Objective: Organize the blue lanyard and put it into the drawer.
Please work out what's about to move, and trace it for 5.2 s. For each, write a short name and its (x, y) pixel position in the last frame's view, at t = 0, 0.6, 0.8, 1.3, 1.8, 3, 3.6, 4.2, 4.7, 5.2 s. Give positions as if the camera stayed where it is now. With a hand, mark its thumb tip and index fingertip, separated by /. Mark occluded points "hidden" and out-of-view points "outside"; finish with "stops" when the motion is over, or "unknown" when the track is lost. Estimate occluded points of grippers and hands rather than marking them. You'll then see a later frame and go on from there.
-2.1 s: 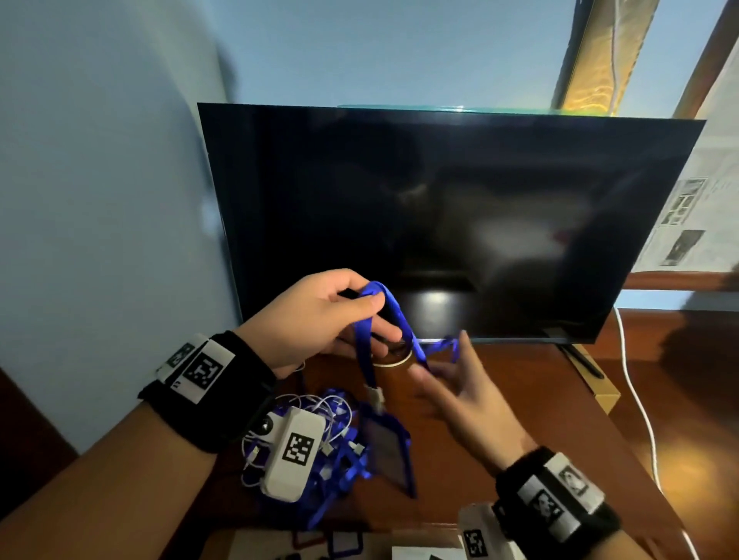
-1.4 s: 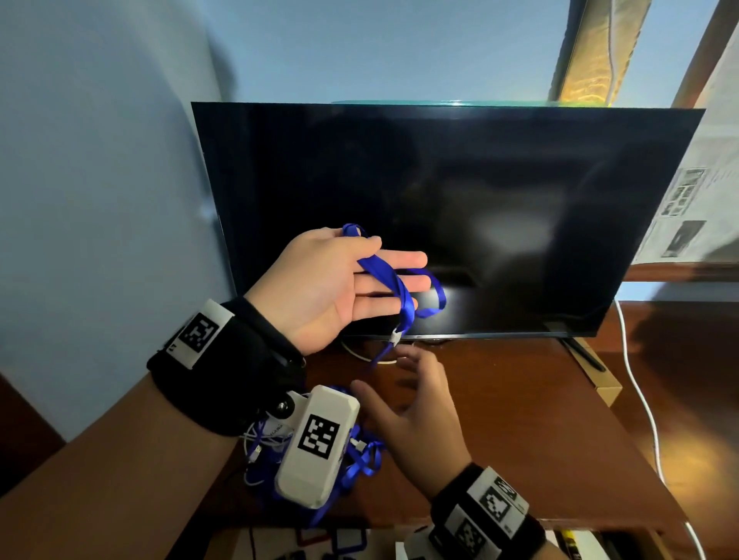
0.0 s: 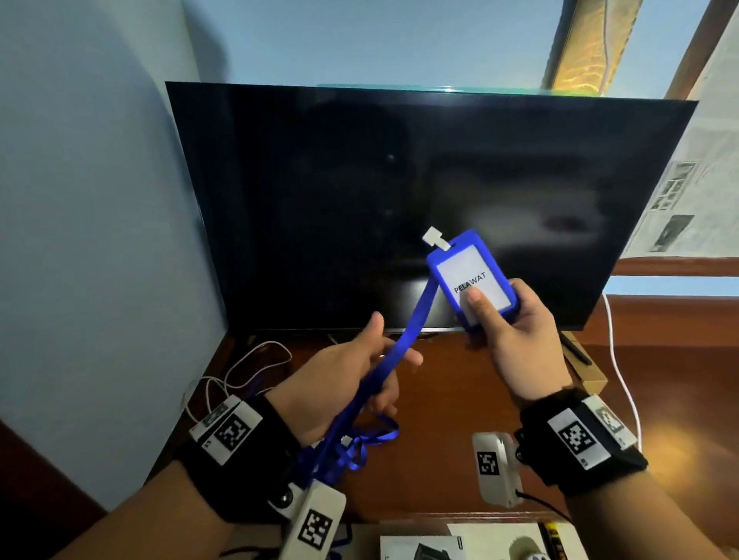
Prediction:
blue lanyard with badge holder: (465, 283) (417, 362) (359, 425) (411, 364) (385, 378) outside outside outside outside outside
blue lanyard with badge holder: hidden hidden hidden hidden hidden hidden (337, 439) (338, 451) (351, 420) (375, 398)
left hand: (383, 317)/(421, 365) (418, 394)/(404, 421) (361, 268)/(345, 296) (378, 389)/(363, 420) (341, 406)/(328, 438) outside outside outside outside outside
right hand: (474, 290)/(479, 303) (427, 366)/(446, 373) (384, 420)/(392, 412) (421, 364)/(434, 373) (401, 375)/(403, 384) outside (340, 455)/(337, 453) (340, 446)/(353, 445) (365, 416)/(371, 420) (385, 367)/(377, 363)

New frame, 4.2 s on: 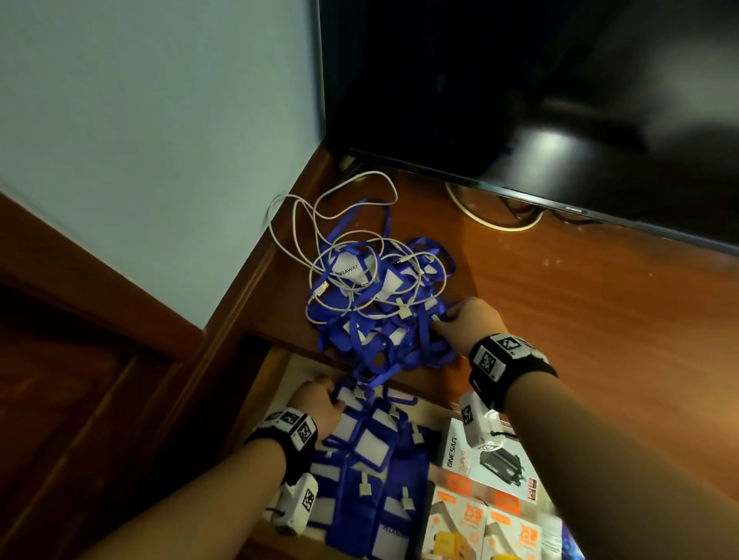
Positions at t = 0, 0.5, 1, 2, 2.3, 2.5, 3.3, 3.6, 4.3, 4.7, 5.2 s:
blue lanyard with badge holder: (432, 327) (470, 307) (558, 312) (581, 8) outside (653, 141) outside outside (697, 282) outside (653, 454)
blue lanyard with badge holder: hidden hidden (574, 344) (483, 329) (467, 310) stops
left hand: (343, 399)/(333, 391) (335, 435)/(302, 416) (361, 432)/(336, 432) outside outside (640, 93)/(637, 107) (416, 64)/(403, 78) (604, 159)/outside (588, 259)/(617, 214) (689, 341)/(653, 344) outside/(694, 257)
right hand: (435, 322)/(449, 325) (489, 308)/(496, 316) (591, 268)/(580, 258) (672, 196)/(679, 148) (682, 122)/(611, 192) (667, 84)/(610, 128) outside outside (682, 282)/(698, 290) outside (568, 392)/(590, 410)

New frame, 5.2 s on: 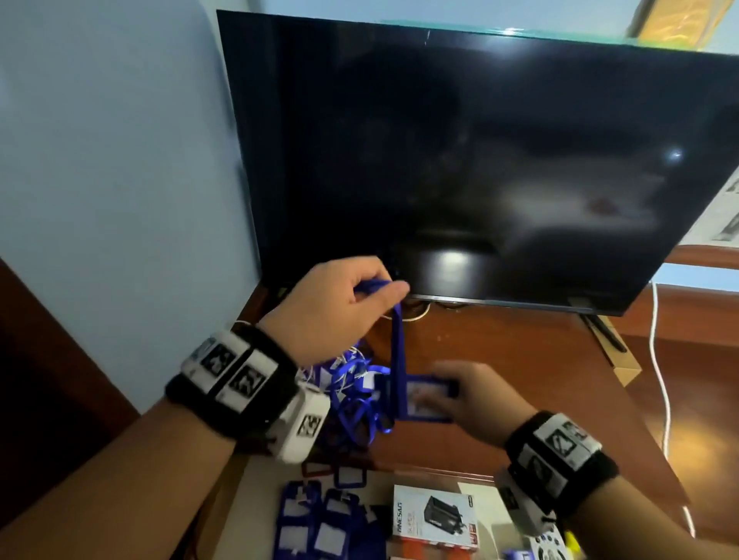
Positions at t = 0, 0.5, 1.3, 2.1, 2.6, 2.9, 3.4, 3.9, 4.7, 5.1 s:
blue lanyard with badge holder: (418, 395) (439, 357) (354, 440) outside outside outside outside hidden hidden hidden
blue lanyard with badge holder: (369, 384) (369, 384) (369, 384) (369, 384) (376, 382) (376, 388) (403, 395) (420, 327) (446, 378) (440, 328)
left hand: (406, 286)/(390, 303) (400, 380)/(387, 410) (344, 425)/(338, 438) (307, 547)/(293, 539) outside/(284, 551) outside/(264, 543) outside (391, 351)/(369, 313) (496, 324)/(458, 340) (378, 338)/(358, 350)
right hand: (416, 399)/(420, 401) (444, 355)/(446, 360) (357, 450)/(362, 466) (328, 513)/(360, 536) (387, 391)/(386, 363) (383, 404)/(389, 376) (416, 399)/(420, 398) (425, 336)/(431, 323) (447, 371)/(446, 371) (456, 347)/(455, 344)

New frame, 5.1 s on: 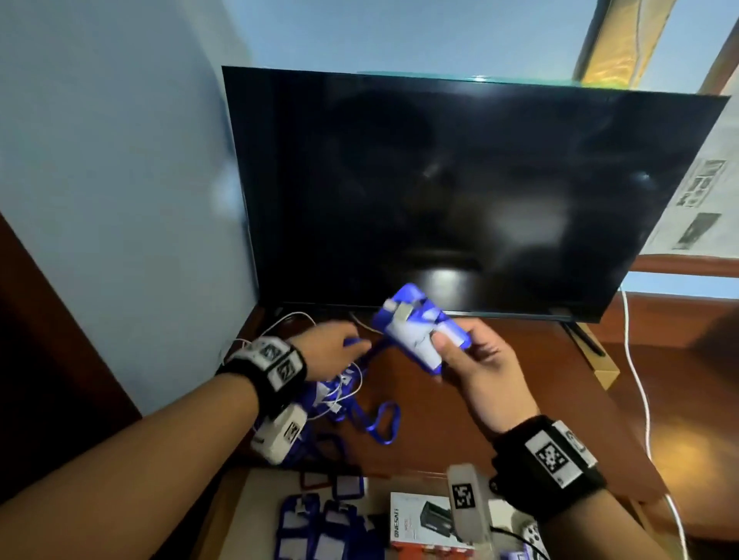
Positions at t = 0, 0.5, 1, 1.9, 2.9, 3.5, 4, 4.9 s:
blue lanyard with badge holder: (421, 328) (369, 402) (397, 378) (356, 462) outside hidden hidden hidden
blue lanyard with badge holder: hidden hidden hidden (374, 414) (352, 406) (379, 382) (427, 335) (420, 329)
left hand: (368, 343)/(351, 354) (390, 304)/(369, 322) (384, 369)/(376, 380) (349, 451)/(360, 452) outside/(321, 551) (330, 421)/(329, 389) (339, 388)/(325, 363) (411, 274)/(441, 283)
right hand: (435, 342)/(434, 339) (385, 400)/(381, 396) (401, 375)/(410, 384) (363, 470)/(360, 487) (354, 425)/(365, 410) (404, 366)/(415, 376) (456, 251)/(458, 255) (440, 295)/(446, 289)

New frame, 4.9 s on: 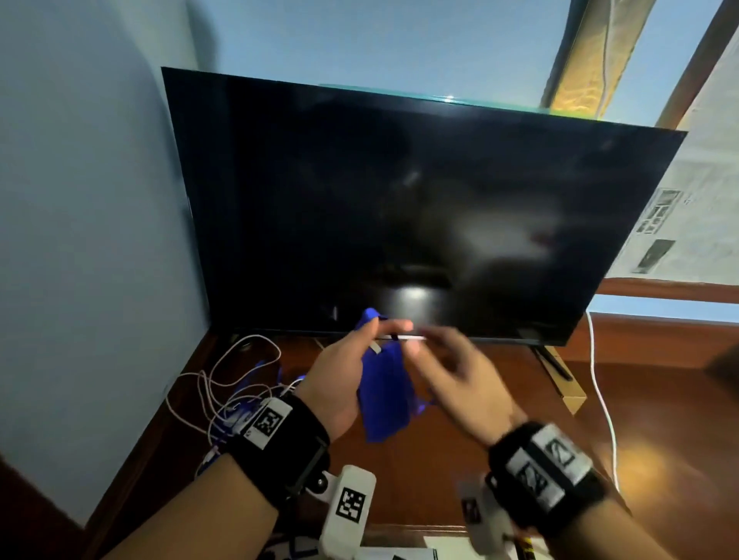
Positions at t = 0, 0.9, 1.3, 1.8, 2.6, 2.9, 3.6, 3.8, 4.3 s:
blue lanyard with badge holder: (385, 387) (411, 299) (409, 345) (449, 301) (381, 430) (328, 478) outside outside hidden
left hand: (375, 319)/(409, 327) (370, 312)/(407, 322) (434, 377)/(390, 400) (365, 376)/(329, 402) (375, 403)/(354, 417) (324, 452)/(313, 462) outside outside outside
right hand: (408, 345)/(415, 332) (422, 313)/(423, 307) (416, 357)/(413, 349) (454, 317)/(459, 315) (375, 431)/(374, 422) (346, 488)/(344, 476) outside outside (319, 448)/(330, 430)

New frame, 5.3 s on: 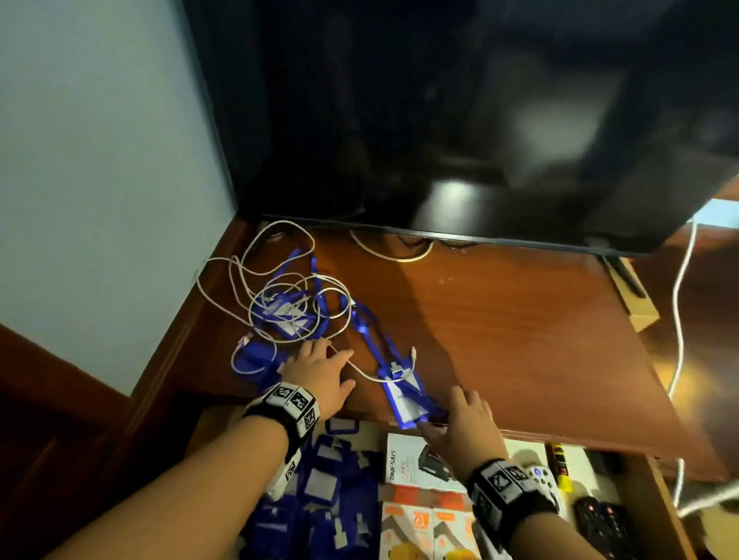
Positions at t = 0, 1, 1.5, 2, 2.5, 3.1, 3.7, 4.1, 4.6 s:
blue lanyard with badge holder: (404, 393) (449, 358) (390, 417) (387, 444) (446, 321) (681, 2) (515, 311) (600, 160) (412, 285)
left hand: (353, 380)/(351, 349) (323, 323)/(315, 323) (396, 408)/(380, 379) (392, 402)/(384, 401) (390, 246)/(383, 243) (448, 192)/(424, 75) (553, 112)/(468, 136) (422, 285)/(384, 317) (380, 217)/(364, 233)
right hand: (420, 428)/(442, 411) (455, 379)/(470, 380) (425, 406)/(427, 367) (405, 431)/(408, 409) (445, 328)/(460, 336) (633, 53)/(650, 54) (467, 315)/(460, 311) (559, 185)/(583, 185) (425, 301)/(432, 291)

